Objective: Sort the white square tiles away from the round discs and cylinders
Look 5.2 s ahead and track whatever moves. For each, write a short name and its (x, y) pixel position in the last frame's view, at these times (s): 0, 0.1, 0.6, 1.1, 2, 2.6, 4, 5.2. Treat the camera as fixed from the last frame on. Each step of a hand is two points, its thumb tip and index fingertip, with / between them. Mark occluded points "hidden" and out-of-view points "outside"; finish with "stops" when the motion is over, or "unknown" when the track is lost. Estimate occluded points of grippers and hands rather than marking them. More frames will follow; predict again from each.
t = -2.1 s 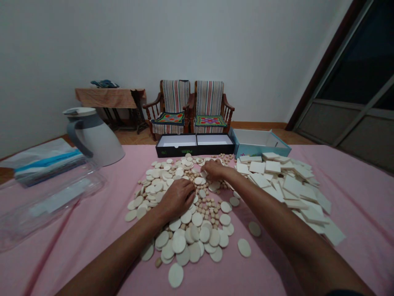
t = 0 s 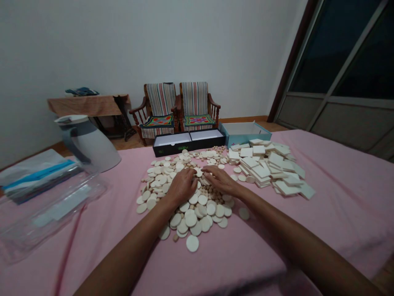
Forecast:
left hand: (196, 179)/(197, 176) (196, 180)/(197, 177) (195, 180)/(196, 180) (196, 180)/(197, 180) (188, 154)/(190, 152) (191, 157)/(193, 158) (232, 163)/(225, 159) (207, 175)/(206, 172)
right hand: (206, 174)/(201, 170) (207, 168)/(204, 165) (203, 152)/(209, 149) (201, 161)/(201, 156) (198, 154)/(199, 150) (195, 164)/(192, 160) (246, 160)/(240, 161) (242, 173)/(238, 175)

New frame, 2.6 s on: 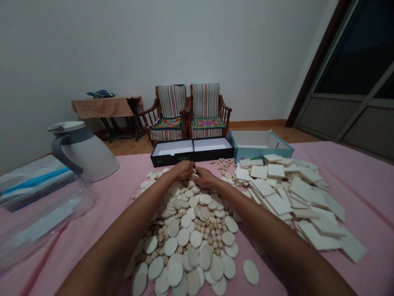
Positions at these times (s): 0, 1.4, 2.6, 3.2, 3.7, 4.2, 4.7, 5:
pile of round discs and wooden cylinders: (186, 227) (186, 227) (182, 233) (175, 224) (173, 226) (173, 225) (173, 228) (173, 224)
left hand: (192, 171)/(194, 172) (240, 184)/(232, 177) (205, 206)/(204, 200) (261, 270)/(257, 266) (229, 229)/(229, 224) (219, 224)/(221, 222) (231, 235)/(232, 232) (227, 228)/(225, 225)
right hand: (196, 181)/(192, 175) (259, 189)/(251, 188) (252, 205)/(247, 206) (250, 201)/(240, 195) (236, 207)/(228, 200) (250, 203)/(241, 195) (241, 207)/(234, 202) (232, 208)/(222, 197)

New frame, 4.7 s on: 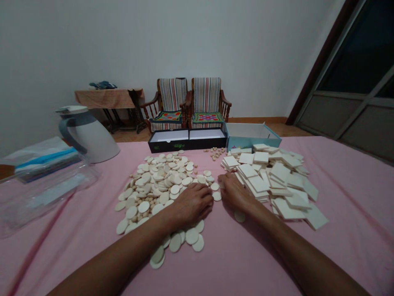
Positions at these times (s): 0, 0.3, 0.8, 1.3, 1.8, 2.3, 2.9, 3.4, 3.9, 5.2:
pile of round discs and wooden cylinders: (164, 200) (163, 198) (164, 199) (165, 193) (162, 188) (160, 188) (167, 192) (164, 189) (164, 183) (158, 185)
left hand: (212, 206)/(214, 204) (210, 201)/(209, 199) (190, 199)/(194, 188) (164, 276)/(181, 231) (175, 229)/(182, 218) (179, 213)/(179, 208) (168, 172)/(170, 165) (135, 249)/(153, 214) (154, 217)/(163, 195) (208, 242)/(217, 214)
right hand: (226, 187)/(220, 184) (217, 187)/(210, 179) (218, 186)/(213, 181) (184, 255)/(178, 212) (183, 221)/(177, 211) (186, 204)/(184, 205) (177, 170)/(177, 167) (184, 256)/(171, 220) (162, 222)/(158, 195) (234, 212)/(234, 201)

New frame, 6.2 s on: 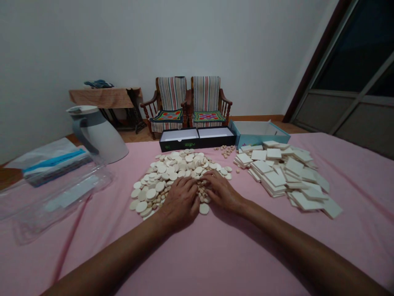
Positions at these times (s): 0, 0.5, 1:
left hand: (197, 197)/(202, 191) (207, 220)/(210, 204) (204, 215)/(208, 188)
right hand: (210, 188)/(202, 180) (211, 169)/(213, 165) (204, 173)/(202, 170)

